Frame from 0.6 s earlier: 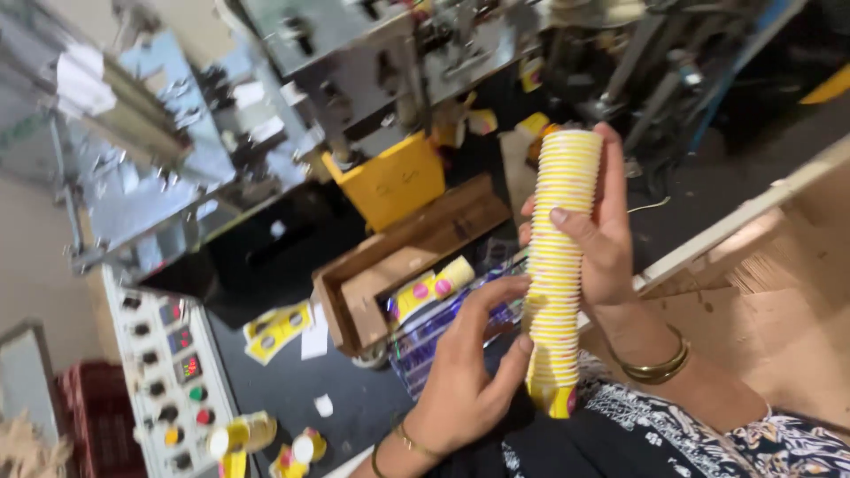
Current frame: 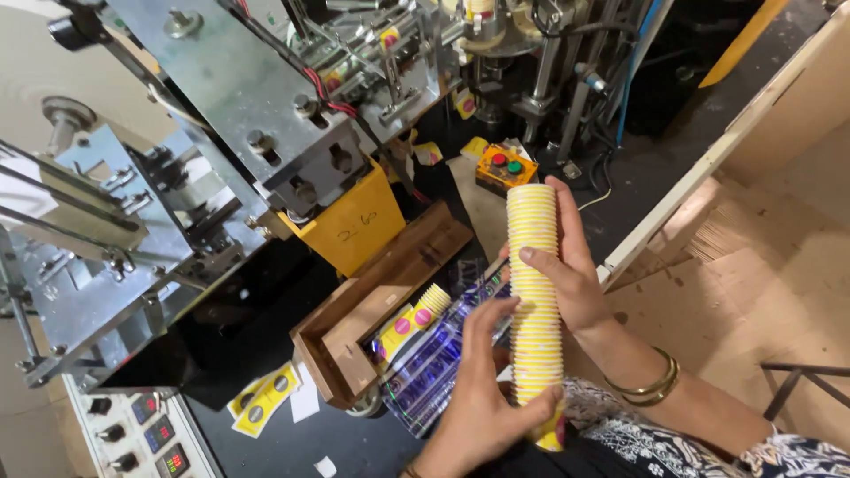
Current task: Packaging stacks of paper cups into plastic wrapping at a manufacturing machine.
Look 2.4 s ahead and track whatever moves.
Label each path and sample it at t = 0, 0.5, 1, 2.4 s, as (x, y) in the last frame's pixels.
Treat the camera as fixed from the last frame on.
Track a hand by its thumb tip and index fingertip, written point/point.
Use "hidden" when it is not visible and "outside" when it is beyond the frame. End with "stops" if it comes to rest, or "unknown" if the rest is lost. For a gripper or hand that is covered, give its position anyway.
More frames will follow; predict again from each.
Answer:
tall stack of yellow paper cups: (537, 313) (556, 286) (577, 244) (554, 242)
left hand: (558, 390)/(510, 301) (563, 341)/(510, 293) (565, 287)/(552, 269) (544, 318)/(543, 277)
right hand: (525, 252)/(549, 180) (527, 232)/(519, 159) (552, 192)/(528, 128) (556, 224)/(542, 129)

